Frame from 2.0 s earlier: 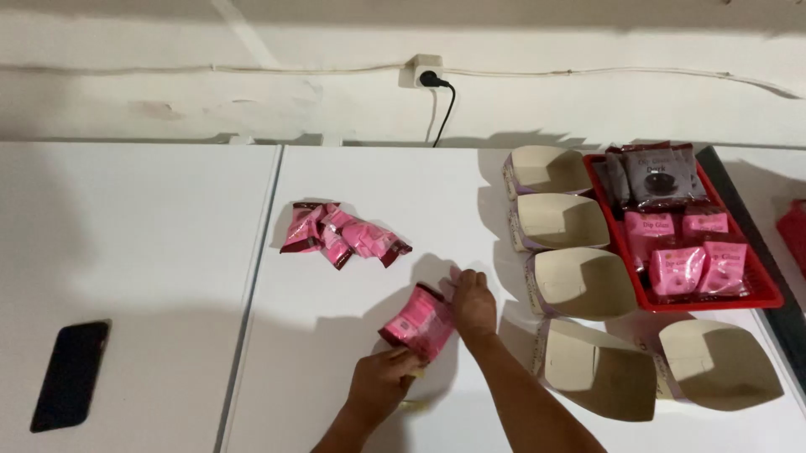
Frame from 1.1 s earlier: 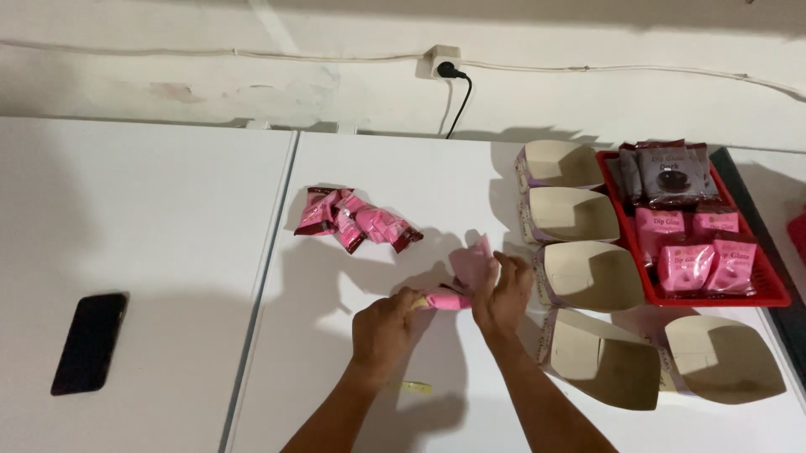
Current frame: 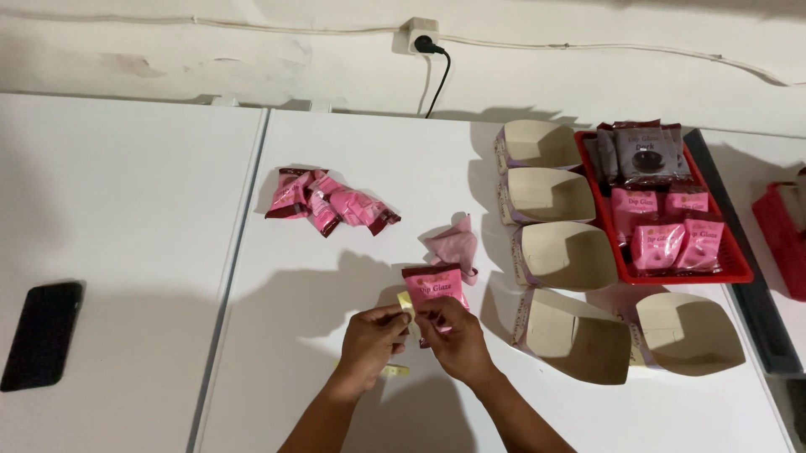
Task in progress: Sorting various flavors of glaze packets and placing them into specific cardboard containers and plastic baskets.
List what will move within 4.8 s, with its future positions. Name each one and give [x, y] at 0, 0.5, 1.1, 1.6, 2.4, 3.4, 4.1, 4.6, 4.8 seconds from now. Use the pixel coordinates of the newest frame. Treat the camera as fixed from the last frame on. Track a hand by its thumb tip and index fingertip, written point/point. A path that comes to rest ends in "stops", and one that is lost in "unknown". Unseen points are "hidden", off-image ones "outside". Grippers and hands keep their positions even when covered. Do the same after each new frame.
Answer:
pink strawberry glaze packet: [436, 297] [436, 297] [436, 297] [432, 305] [441, 307] [632, 259] [652, 244] [664, 239] [664, 239]
yellow price sticker strip: [405, 306] [419, 332] [419, 335] [385, 347] hidden [392, 317] stops
left hand: [408, 316]/[410, 315] [413, 310]/[415, 333] [419, 310]/[409, 339] [383, 305]/[374, 318] [427, 299]/[416, 300] [629, 263]/[621, 246] [590, 247]/[584, 222] [388, 253]/[376, 221] [353, 240]/[351, 231]
right hand: [422, 320]/[421, 306] [423, 328]/[422, 314] [430, 329]/[435, 322] [434, 313]/[447, 292] [462, 303]/[459, 299] [640, 252]/[635, 240] [655, 240]/[687, 210] [525, 270]/[534, 239] [477, 286]/[481, 256]

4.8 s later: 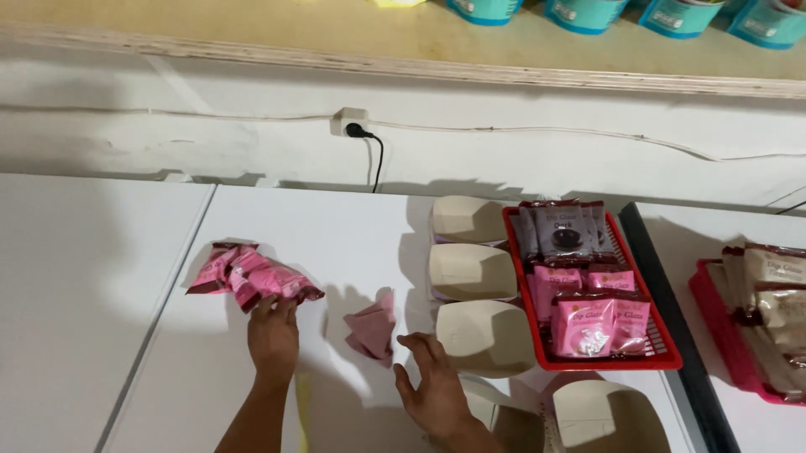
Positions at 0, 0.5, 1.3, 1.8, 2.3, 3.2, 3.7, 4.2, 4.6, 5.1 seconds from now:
pink strawberry glaze packet: [285, 284] [330, 350] [345, 416] [357, 445] [328, 439] [313, 445] stops
yellow price sticker strip: [304, 405] [304, 405] [304, 405] [304, 405] [304, 405] [309, 408] [316, 386] [331, 419] [339, 438] [325, 425]
left hand: [292, 312]/[290, 302] [320, 320]/[322, 319] [347, 445]/[347, 438] [312, 402]/[305, 371] outside [309, 432]/[301, 402] [324, 398]/[326, 395] [323, 395]/[341, 408] [335, 399]/[345, 421] [320, 390]/[309, 422]
right hand: [399, 370]/[403, 338] [341, 366]/[361, 332] [388, 360]/[384, 367] [354, 388]/[362, 388] [358, 383]/[362, 371] [331, 384]/[331, 356] [331, 384]/[342, 367] [335, 412]/[332, 399] [338, 420]/[336, 408] [362, 414]/[368, 404]

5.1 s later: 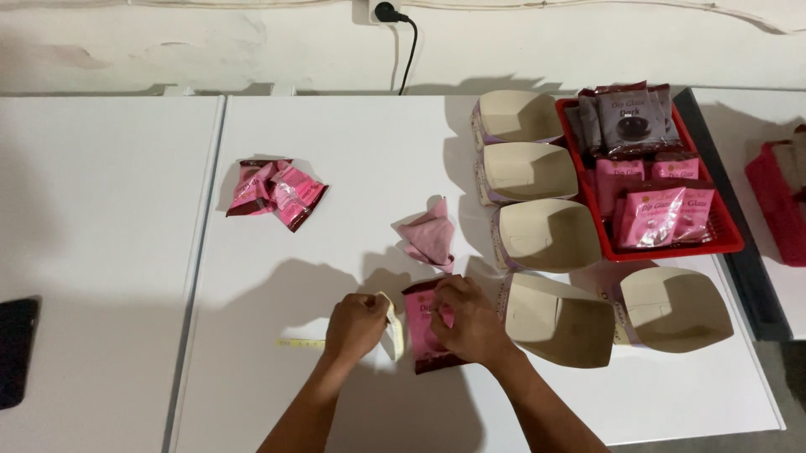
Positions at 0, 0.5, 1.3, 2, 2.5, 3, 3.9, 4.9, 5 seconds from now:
pink strawberry glaze packet: [432, 325] [437, 325] [462, 313] [661, 264] [688, 215] [679, 208] [675, 214] stops
pink strawberry glaze packet: [252, 187] [252, 187] [252, 187] [252, 187] [252, 187] [252, 187] [252, 187] [364, 232] [390, 253]
pink strawberry glaze packet: [297, 196] [297, 196] [297, 196] [297, 196] [297, 196] [297, 196] [297, 196] [416, 228] [434, 254]
pink wiping cloth: [428, 235] [428, 235] [428, 235] [428, 235] [428, 235] [428, 235] [428, 235] [436, 217] [449, 212]
yellow price sticker strip: [394, 327] [362, 350] [348, 321] stops
left hand: [382, 298]/[376, 327] [359, 304]/[351, 321] [420, 292]/[410, 296] [609, 272]/[578, 247] [660, 226]/[647, 191] [646, 211]/[633, 174] [376, 217]/[350, 200] [429, 257]/[387, 227] [450, 291]/[417, 255]
right hand: [434, 313]/[438, 305] [448, 301]/[455, 280] [466, 287]/[468, 281] [645, 247]/[641, 243] [674, 207]/[672, 203] [662, 195]/[668, 185] [565, 228]/[585, 190] [446, 255]/[443, 233] [445, 252]/[448, 226]

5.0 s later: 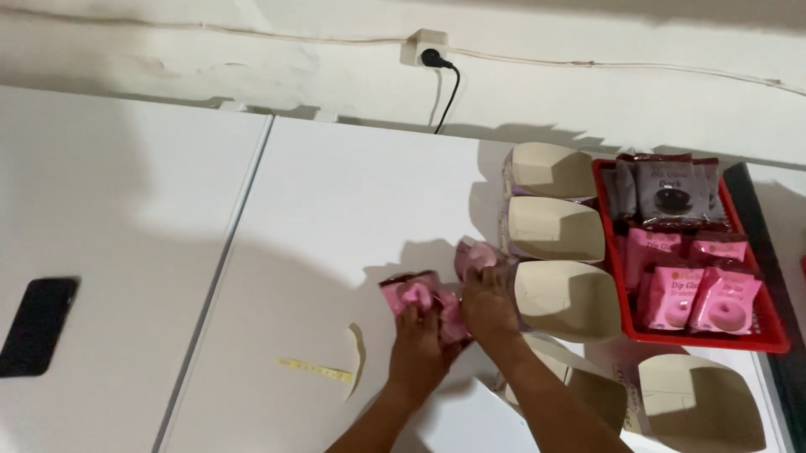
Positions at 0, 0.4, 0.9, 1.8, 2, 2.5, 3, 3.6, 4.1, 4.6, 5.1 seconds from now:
pink strawberry glaze packet: [411, 293] [424, 308] [424, 308] [424, 308] [428, 302] [434, 353] [450, 368] [458, 387] [438, 356] [439, 352] [424, 342]
pink strawberry glaze packet: [451, 318] [456, 354] stops
pink wiping cloth: [477, 258] [465, 273] stops
yellow price sticker strip: [356, 360] [351, 337] [400, 378] [390, 336] [382, 406] stops
left hand: [468, 339]/[438, 296] [352, 347]/[342, 341] [405, 368]/[411, 363] [412, 339]/[399, 338] [410, 320]/[407, 321] [411, 297]/[428, 297] [444, 353]/[454, 334] [474, 402]/[476, 381] [454, 371]/[459, 350] [461, 371]/[461, 352] [437, 339]/[443, 329]
right hand: [469, 293]/[475, 267] [453, 299]/[455, 275] [410, 365]/[412, 356] [446, 334]/[448, 324] [449, 323]/[449, 312] [448, 291]/[448, 279] [476, 311]/[479, 300] [464, 279]/[466, 271] [449, 343]/[450, 331] [454, 354]/[449, 345] [473, 338]/[465, 311]

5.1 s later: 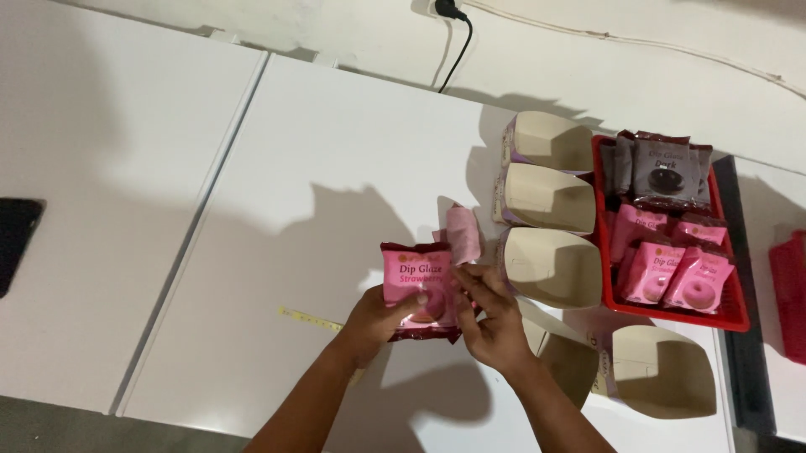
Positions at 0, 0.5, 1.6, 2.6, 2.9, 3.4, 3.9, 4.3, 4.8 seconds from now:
pink strawberry glaze packet: [419, 291] [382, 253] [376, 258] stops
pink strawberry glaze packet: [460, 290] [460, 290] [460, 290] [460, 290] [456, 303] [441, 262] [448, 302] [433, 300] [424, 289]
yellow price sticker strip: [365, 355] [365, 355] [405, 327] [402, 308] [375, 337] stops
left hand: [424, 296]/[429, 289] [387, 262]/[380, 258] [408, 315]/[418, 315] [414, 310]/[403, 295] [449, 296]/[438, 301] [450, 267]/[452, 284] [432, 282]/[428, 251] [427, 288]/[435, 280] [421, 286]/[433, 285]
right hand: [460, 298]/[455, 272] [403, 334]/[398, 316] [418, 316]/[416, 303] [468, 285]/[469, 276] [467, 285]/[470, 281] [478, 284]/[490, 274] [471, 264]/[473, 252] [462, 276]/[466, 267] [443, 302]/[443, 293]

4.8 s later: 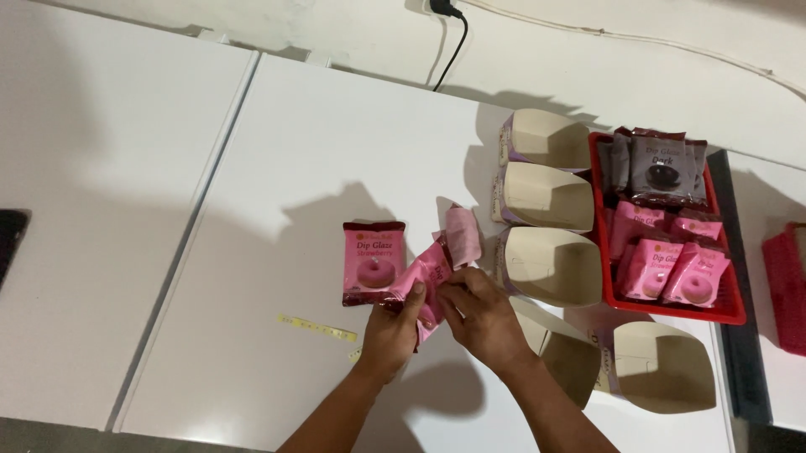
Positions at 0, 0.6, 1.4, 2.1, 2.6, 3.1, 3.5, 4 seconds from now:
pink strawberry glaze packet: [374, 262] [374, 262] [374, 262] [374, 262] [368, 262] [393, 221] [594, 265] [676, 271]
pink strawberry glaze packet: [422, 291] [422, 296] [405, 287] [420, 273] [471, 299] [594, 306] [743, 312] outside
left hand: [418, 285]/[430, 284] [415, 281]/[431, 288] [401, 273]/[412, 273] [386, 264]/[412, 253] [366, 261]/[337, 246] [372, 239]/[360, 232] [544, 270]/[542, 251] [632, 267]/[620, 244]
right hand: [440, 301]/[440, 292] [438, 303]/[443, 291] [432, 311]/[427, 297] [464, 275]/[469, 256] [476, 278]/[469, 277] [525, 271]/[513, 287] [601, 275]/[583, 273] [685, 268]/[667, 265]

